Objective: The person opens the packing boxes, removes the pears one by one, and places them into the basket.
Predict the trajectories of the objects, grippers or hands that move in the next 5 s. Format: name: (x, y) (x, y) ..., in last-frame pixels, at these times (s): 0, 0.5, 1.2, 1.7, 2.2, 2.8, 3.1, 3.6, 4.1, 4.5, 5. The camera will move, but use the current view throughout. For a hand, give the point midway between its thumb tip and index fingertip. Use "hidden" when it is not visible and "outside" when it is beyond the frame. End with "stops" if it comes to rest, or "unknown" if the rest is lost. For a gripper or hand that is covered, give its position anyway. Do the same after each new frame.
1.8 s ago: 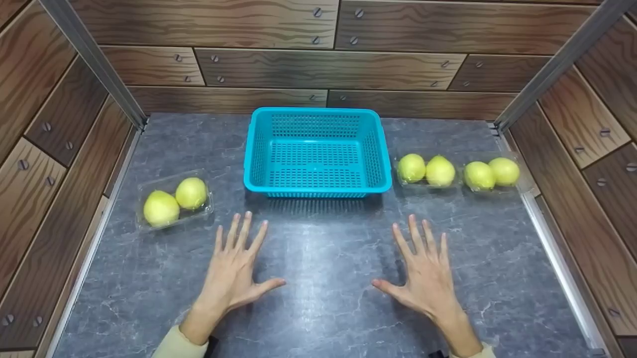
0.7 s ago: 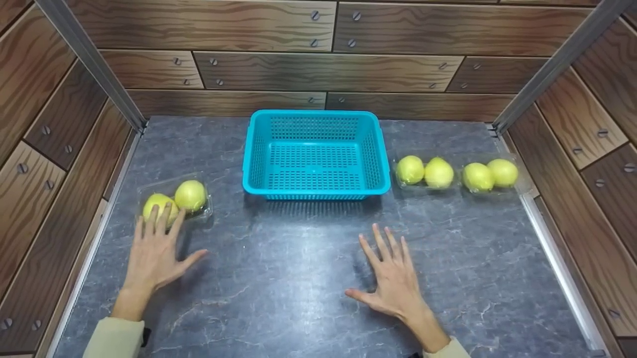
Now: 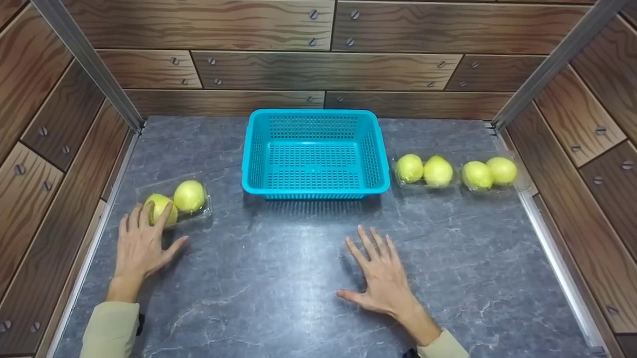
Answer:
clear plastic clamshell box of pears: (174, 204) (175, 204) (181, 212) (189, 218) (197, 226) (208, 235) (212, 237) (220, 238) (229, 240) (238, 241) (252, 242)
left hand: (192, 224) (194, 219) (199, 227) (208, 235) (215, 244) (226, 252) (229, 254) (238, 256) (246, 258) (255, 260) (267, 261)
right hand: (351, 267) (343, 265) (319, 258) (291, 256) (266, 253) (256, 247) (255, 247) (263, 249) (272, 253) (281, 255) (295, 258)

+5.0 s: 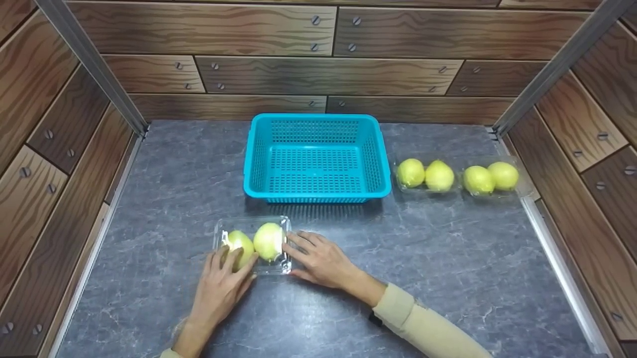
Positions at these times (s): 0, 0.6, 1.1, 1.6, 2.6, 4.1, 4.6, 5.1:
clear plastic clamshell box of pears: (253, 246) (268, 247) (280, 249) (289, 248) (301, 250) stops
left hand: (268, 265) (281, 268) (290, 270) (297, 269) (306, 271) (270, 248) (270, 256) (278, 261)
right hand: (296, 262) (311, 265) (321, 270) (328, 272) (335, 278) (349, 264) stops

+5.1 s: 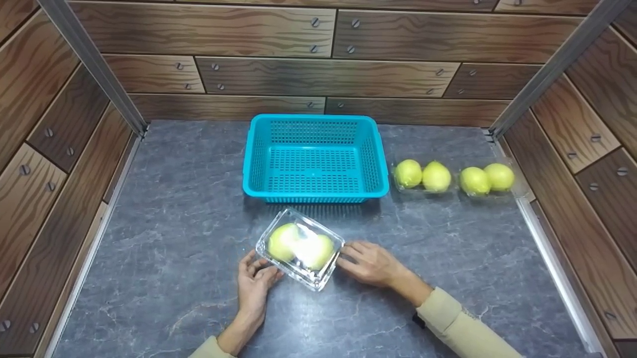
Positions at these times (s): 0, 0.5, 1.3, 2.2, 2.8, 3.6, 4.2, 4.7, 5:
left hand: (276, 261) (282, 263) (288, 267) stops
right hand: (348, 264) (347, 264) (346, 265) (345, 269) (340, 278) (336, 282) stops

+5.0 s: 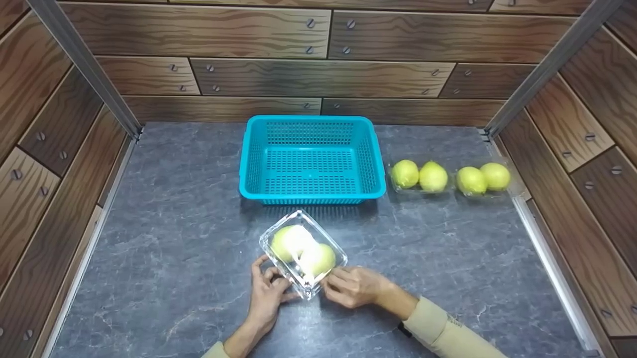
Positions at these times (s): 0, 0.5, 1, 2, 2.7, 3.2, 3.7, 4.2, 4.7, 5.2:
left hand: (291, 269) (292, 269) (292, 268) (289, 270) (272, 246) (273, 229) (286, 221) (296, 221) (298, 225) (297, 228)
right hand: (334, 285) (334, 285) (334, 284) (350, 267) (357, 262) (360, 262) (361, 261) (362, 261) (362, 259) (364, 256)

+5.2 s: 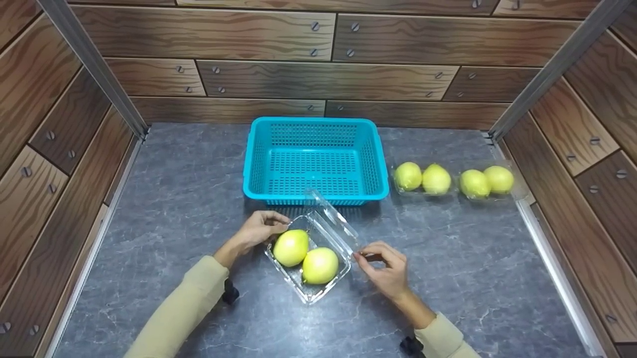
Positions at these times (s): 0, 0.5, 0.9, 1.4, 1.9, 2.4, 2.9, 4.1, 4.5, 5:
clear plastic clamshell box of pears: (309, 256) (310, 257) (309, 259) (312, 263) (313, 266) (314, 269) (315, 272) (315, 282) stops
left hand: (299, 229) (296, 234) (293, 240) (291, 251) (291, 260) (291, 266) (291, 271) (288, 288) stops
right hand: (366, 257) (368, 251) (369, 246) (369, 240) (368, 237) (366, 234) (364, 231) (356, 229) stops

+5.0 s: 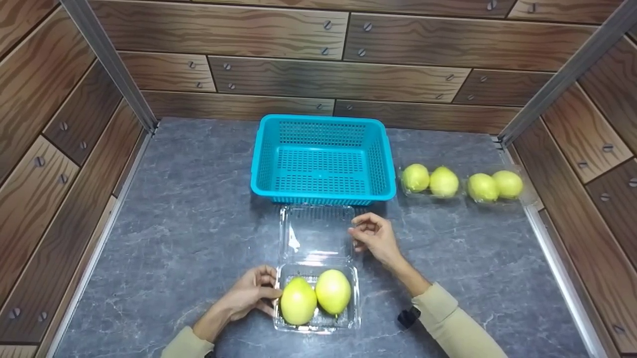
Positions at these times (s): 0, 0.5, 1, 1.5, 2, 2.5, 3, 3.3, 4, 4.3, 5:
left hand: (292, 289) (292, 289) (292, 288) (292, 285) (294, 279) stops
right hand: (359, 230) (358, 231) (356, 231) (356, 231) (356, 227) (360, 231) (365, 237) (365, 242) (357, 267) (348, 279) (341, 289)

